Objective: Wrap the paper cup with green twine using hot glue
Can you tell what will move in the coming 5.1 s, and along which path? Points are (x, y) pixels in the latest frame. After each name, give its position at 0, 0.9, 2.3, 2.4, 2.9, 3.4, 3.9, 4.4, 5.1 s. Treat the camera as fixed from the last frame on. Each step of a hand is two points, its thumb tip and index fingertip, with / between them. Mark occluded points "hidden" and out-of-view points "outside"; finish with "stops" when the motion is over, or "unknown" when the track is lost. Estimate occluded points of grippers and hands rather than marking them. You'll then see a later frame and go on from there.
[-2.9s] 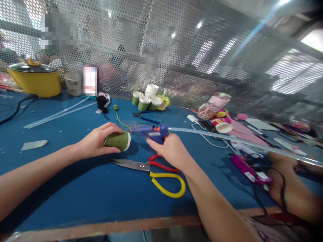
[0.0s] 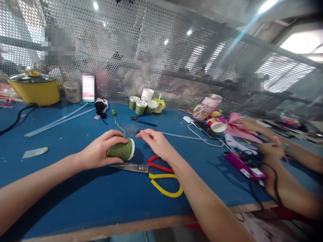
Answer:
paper cup wrapped in green twine: (122, 149) (125, 157) (125, 153) (125, 153) (125, 159) (126, 159) (127, 157) (127, 156) (119, 140)
left hand: (122, 158)/(127, 142) (122, 166)/(132, 152) (123, 162)/(133, 146) (125, 163)/(130, 141) (127, 167)/(129, 148) (127, 171)/(130, 147) (127, 171)/(132, 147) (127, 169)/(131, 147) (123, 148)/(120, 132)
right hand: (140, 131)/(137, 138) (129, 143)/(131, 144) (135, 136)/(137, 139) (138, 134)/(141, 136) (139, 132)/(139, 131) (137, 136)/(136, 135) (134, 139)/(133, 138) (133, 139)/(133, 138) (139, 132)/(137, 140)

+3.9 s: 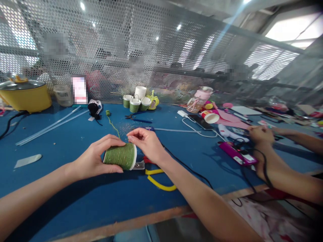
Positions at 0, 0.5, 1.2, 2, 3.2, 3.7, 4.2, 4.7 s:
paper cup wrapped in green twine: (121, 156) (121, 155) (113, 140) (117, 150) (118, 155) (114, 145) (111, 143) (109, 140)
blue hot glue gun: (149, 130) (149, 130) (149, 130) (149, 130) (149, 130) (146, 130) (141, 124) (135, 129)
left hand: (122, 170)/(125, 146) (122, 168)/(125, 145) (118, 148)/(113, 132) (120, 157)/(121, 136) (122, 164)/(125, 144) (117, 154)/(118, 136) (114, 150)/(114, 135) (112, 148)/(112, 133)
right hand: (128, 137)/(127, 136) (127, 138)/(127, 137) (132, 131)/(131, 139) (132, 137)/(125, 133) (149, 122)/(147, 126) (151, 136)/(151, 134) (143, 130)/(146, 131) (139, 137)/(144, 141)

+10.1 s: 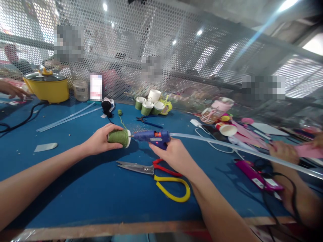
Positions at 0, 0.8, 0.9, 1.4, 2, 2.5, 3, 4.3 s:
blue hot glue gun: (155, 137) (155, 135) (155, 135) (155, 135) (155, 135) (156, 135) (159, 133) (161, 130)
left hand: (123, 145)/(123, 131) (123, 149)/(128, 137) (122, 149)/(129, 137) (122, 148)/(128, 138) (121, 148)/(129, 141) (122, 148)/(126, 134) (123, 146)/(125, 132) (121, 144)/(123, 130)
right hand: (152, 144)/(158, 150) (151, 142)/(159, 148) (150, 141)/(158, 147) (151, 142)/(158, 148) (151, 142)/(159, 148) (152, 143)/(159, 150) (152, 141)/(157, 148) (154, 135)/(156, 143)

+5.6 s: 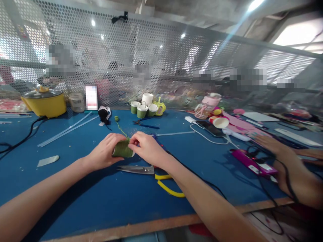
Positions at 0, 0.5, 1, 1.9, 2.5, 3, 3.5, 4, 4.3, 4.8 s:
paper cup wrapped in green twine: (123, 149) (124, 150) (126, 151) (128, 159) (128, 157) (128, 155) (129, 154) (124, 145) (123, 143) (127, 151)
left hand: (124, 156)/(128, 141) (127, 158)/(126, 141) (127, 160)/(128, 142) (132, 163)/(126, 153) (131, 166)/(129, 149) (130, 164)/(129, 146) (130, 165)/(131, 148) (129, 155)/(124, 137) (128, 150)/(123, 136) (128, 160)/(130, 143)
right hand: (131, 145)/(132, 147) (135, 138)/(134, 135) (134, 138)/(134, 135) (133, 136)/(133, 134) (134, 137)/(134, 135) (135, 138)/(134, 136) (136, 136)/(135, 132) (129, 149)/(131, 147) (129, 147)/(130, 146) (133, 141)/(138, 143)

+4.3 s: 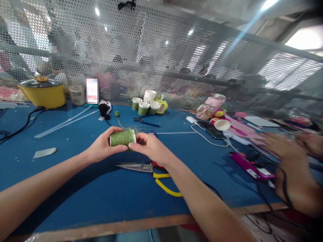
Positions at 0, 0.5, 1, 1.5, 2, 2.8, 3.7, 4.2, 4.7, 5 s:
paper cup wrapped in green twine: (123, 138) (126, 147) (127, 149) (128, 154) (128, 154) (127, 149) (122, 136) (125, 141) (125, 145) (126, 146)
green twine strand with small ball: (119, 121) (123, 123) (123, 123) (126, 120) (127, 121) (126, 122) (121, 118) stops
left hand: (128, 146)/(123, 132) (127, 156)/(129, 139) (126, 157)/(131, 142) (129, 163)/(131, 143) (129, 163)/(130, 143) (131, 159)/(129, 140) (127, 144)/(121, 129) (127, 148)/(125, 129) (129, 153)/(128, 130) (130, 155)/(132, 132)
right hand: (129, 143)/(130, 142) (133, 137)/(138, 140) (137, 139)/(139, 142) (145, 126)/(145, 122) (147, 124)/(148, 122) (142, 129)/(142, 127) (138, 130)/(136, 135) (134, 135)/(136, 142) (132, 139)/(134, 139) (131, 138)/(132, 142)

